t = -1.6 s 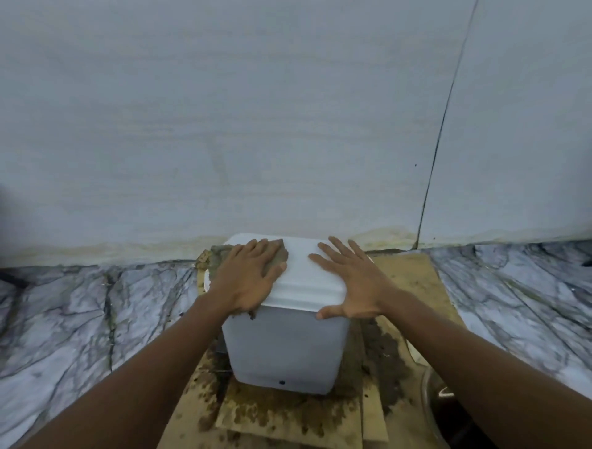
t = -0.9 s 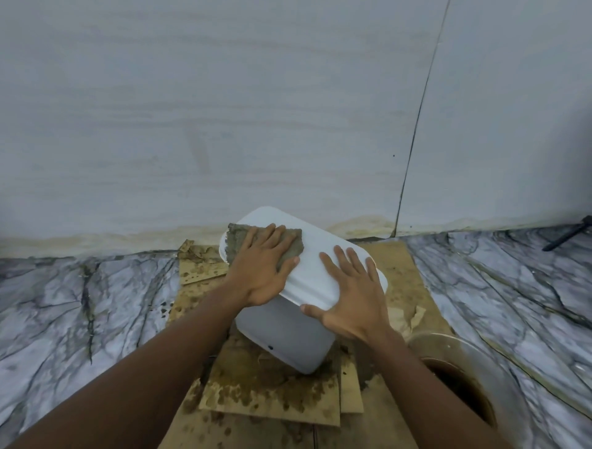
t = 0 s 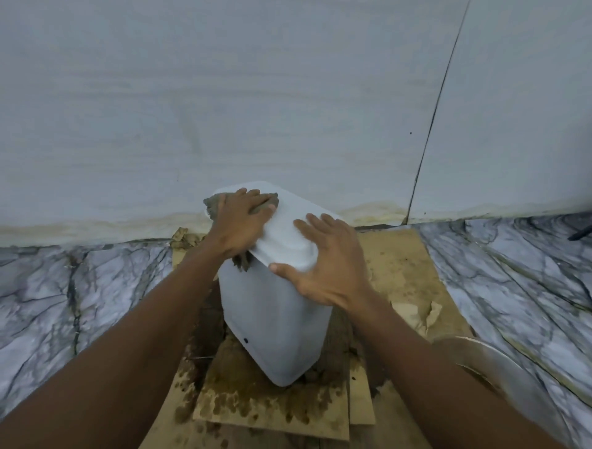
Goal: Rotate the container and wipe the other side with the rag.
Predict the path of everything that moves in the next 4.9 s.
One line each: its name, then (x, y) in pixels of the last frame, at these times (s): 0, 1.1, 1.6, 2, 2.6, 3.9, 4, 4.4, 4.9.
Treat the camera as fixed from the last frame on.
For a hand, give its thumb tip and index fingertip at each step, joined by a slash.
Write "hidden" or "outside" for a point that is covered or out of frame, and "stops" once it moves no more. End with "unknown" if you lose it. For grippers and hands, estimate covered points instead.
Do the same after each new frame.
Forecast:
white lidded plastic container: (278, 282) (299, 306) (296, 294) (275, 268) (281, 251) (281, 245) stops
gray-green rag: (240, 215) (276, 252) (275, 228) (246, 216) (267, 220) (287, 262) (280, 230) (283, 317) (291, 316)
left hand: (271, 203)/(275, 193) (304, 263)/(316, 238) (299, 227)/(314, 214) (243, 185)/(252, 165) (290, 241)/(289, 211) (307, 281)/(319, 252) (302, 249)/(306, 217) (298, 350)/(319, 326) (307, 354)/(323, 328)
right hand: (271, 263)/(297, 218) (274, 328)/(305, 268) (301, 304)/(303, 240) (259, 191)/(276, 175) (280, 173)/(287, 162) (285, 171)/(289, 158) (284, 172)/(287, 158) (288, 170)/(291, 158) (291, 170)/(294, 159)

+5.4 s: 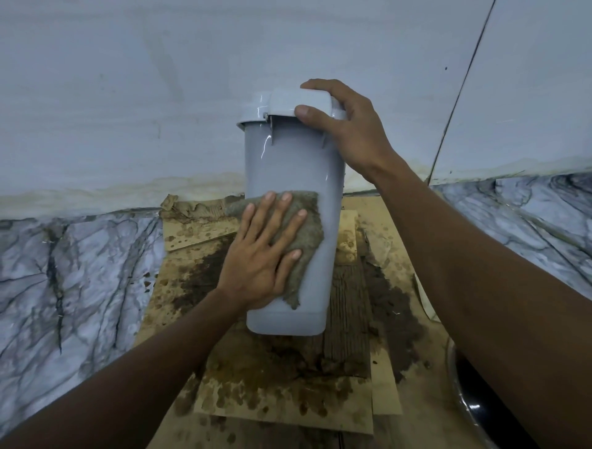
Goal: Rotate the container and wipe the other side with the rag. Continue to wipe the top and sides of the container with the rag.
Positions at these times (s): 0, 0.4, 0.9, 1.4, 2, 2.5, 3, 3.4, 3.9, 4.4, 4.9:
white lidded plastic container: (292, 211) (299, 209) (296, 210) (298, 210) (298, 214) (293, 216) (289, 219) (289, 233) (285, 260) (284, 296) (291, 283)
gray-green rag: (282, 236) (276, 302) (273, 196) (280, 214) (286, 183) (298, 258) (276, 221) (268, 194) (248, 121) (257, 221) (261, 226)
left hand: (295, 245)/(296, 206) (297, 316)/(300, 277) (276, 180)/(243, 151) (292, 215)/(262, 174) (300, 185)/(271, 147) (332, 288)/(340, 248) (292, 223)/(267, 182) (241, 155)/(234, 141) (234, 96)/(260, 99) (268, 219)/(269, 181) (283, 231)/(265, 181)
right hand: (300, 103)/(304, 88) (314, 103)/(317, 91) (307, 104)/(311, 89) (311, 106)/(314, 90) (310, 109)/(313, 94) (301, 113)/(305, 94) (295, 111)/(300, 91) (302, 132)/(306, 104) (288, 213)/(297, 157) (269, 368)/(270, 268) (295, 175)/(289, 148)

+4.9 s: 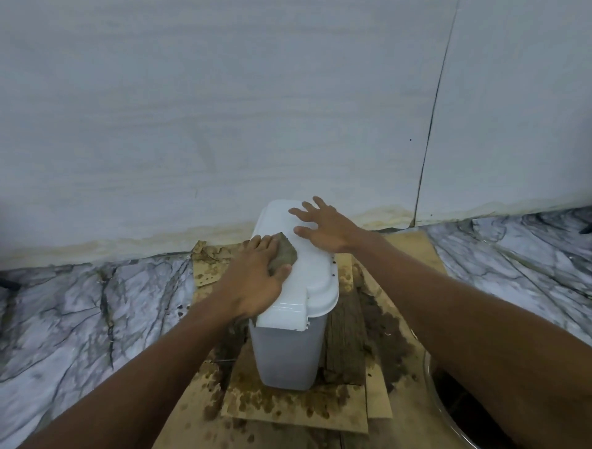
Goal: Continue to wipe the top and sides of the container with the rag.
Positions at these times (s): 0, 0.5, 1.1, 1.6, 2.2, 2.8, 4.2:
white lidded plastic container: (294, 294) (296, 294) (334, 299) (322, 284) (301, 277) (309, 283) (309, 280)
gray-green rag: (275, 256) (283, 265) (302, 284) (290, 248) (240, 231) (259, 249) (289, 251)
left hand: (288, 258)/(277, 230) (296, 268)/(285, 233) (327, 299)/(316, 256) (314, 248)/(302, 226) (254, 233)/(250, 217) (283, 251)/(291, 230) (318, 267)/(320, 234)
right hand: (295, 225)/(292, 208) (293, 239)/(286, 220) (345, 246)/(353, 226) (346, 218)/(343, 210) (307, 231)/(321, 220) (333, 276)/(337, 229) (343, 267)/(344, 224)

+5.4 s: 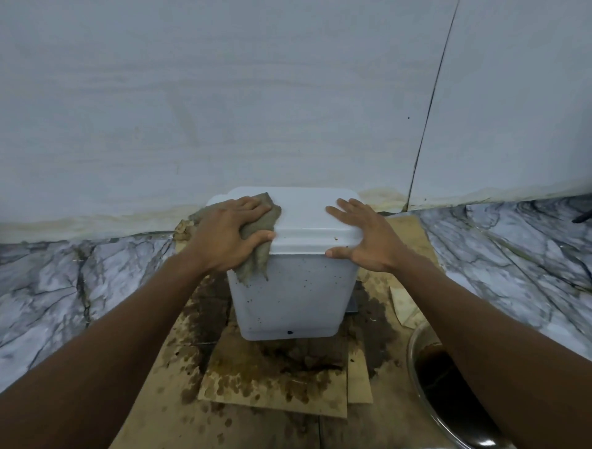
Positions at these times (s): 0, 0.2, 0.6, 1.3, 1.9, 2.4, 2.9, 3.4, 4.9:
gray-green rag: (245, 231) (286, 230) (239, 230) (241, 229) (299, 225) (298, 228) (308, 231) (307, 233) (326, 229)
left hand: (273, 230)/(268, 203) (319, 229)/(316, 204) (263, 231)/(263, 203) (265, 230)/(265, 198) (333, 226)/(324, 198) (329, 234)/(320, 205) (338, 231)/(332, 201) (285, 210)/(282, 205) (274, 213)/(276, 208)
right hand: (324, 249)/(328, 204) (325, 249)/(330, 205) (324, 250)/(328, 204) (324, 252)/(328, 205) (326, 249)/(332, 202) (344, 257)/(345, 203) (319, 250)/(319, 196) (298, 248)/(295, 207) (309, 234)/(318, 206)

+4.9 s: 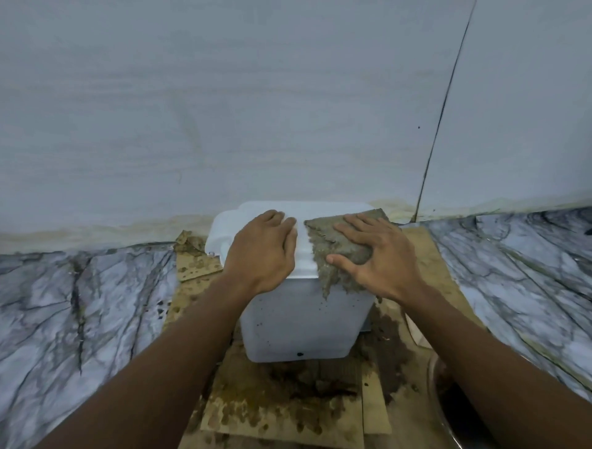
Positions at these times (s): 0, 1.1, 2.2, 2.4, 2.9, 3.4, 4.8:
gray-green rag: (345, 246) (354, 246) (361, 239) (360, 249) (329, 243) (353, 241) (347, 242)
left hand: (289, 229)/(289, 223) (276, 232)/(266, 219) (280, 232)/(268, 220) (279, 234)/(268, 220) (283, 231)/(270, 219) (282, 235)/(271, 221) (286, 231)/(273, 217)
right hand: (327, 253)/(335, 221) (348, 239)/(356, 217) (379, 221)/(376, 206) (370, 244)/(380, 225) (314, 241)/(316, 221) (357, 230)/(360, 222) (346, 219)/(341, 214)

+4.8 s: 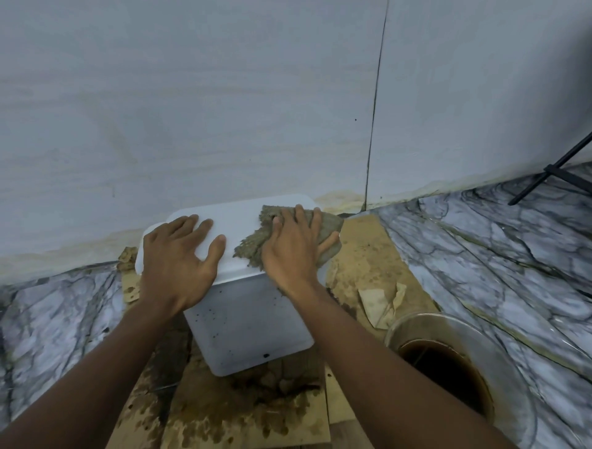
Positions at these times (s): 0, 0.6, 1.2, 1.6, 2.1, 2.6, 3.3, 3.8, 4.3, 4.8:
white lidded plastic container: (246, 284) (246, 284) (246, 284) (246, 284) (248, 277) (244, 263) (245, 258) stops
gray-green rag: (287, 239) (271, 242) (268, 255) (232, 265) (189, 235) (191, 216) (233, 243) (234, 246) (278, 255) (272, 256)
left hand: (219, 236)/(208, 223) (199, 226)/(206, 226) (292, 260)/(282, 216) (253, 262)/(244, 219) (219, 237)/(208, 212) (221, 227)/(206, 198) (267, 241)/(252, 213) (266, 250)/(252, 221) (304, 272)/(307, 244) (297, 271)/(296, 239)
right hand: (281, 217)/(279, 212) (228, 230)/(245, 215) (300, 266)/(303, 211) (292, 265)/(285, 212) (271, 232)/(268, 199) (255, 206)/(258, 181) (260, 199)/(262, 178) (274, 204)/(276, 181) stops

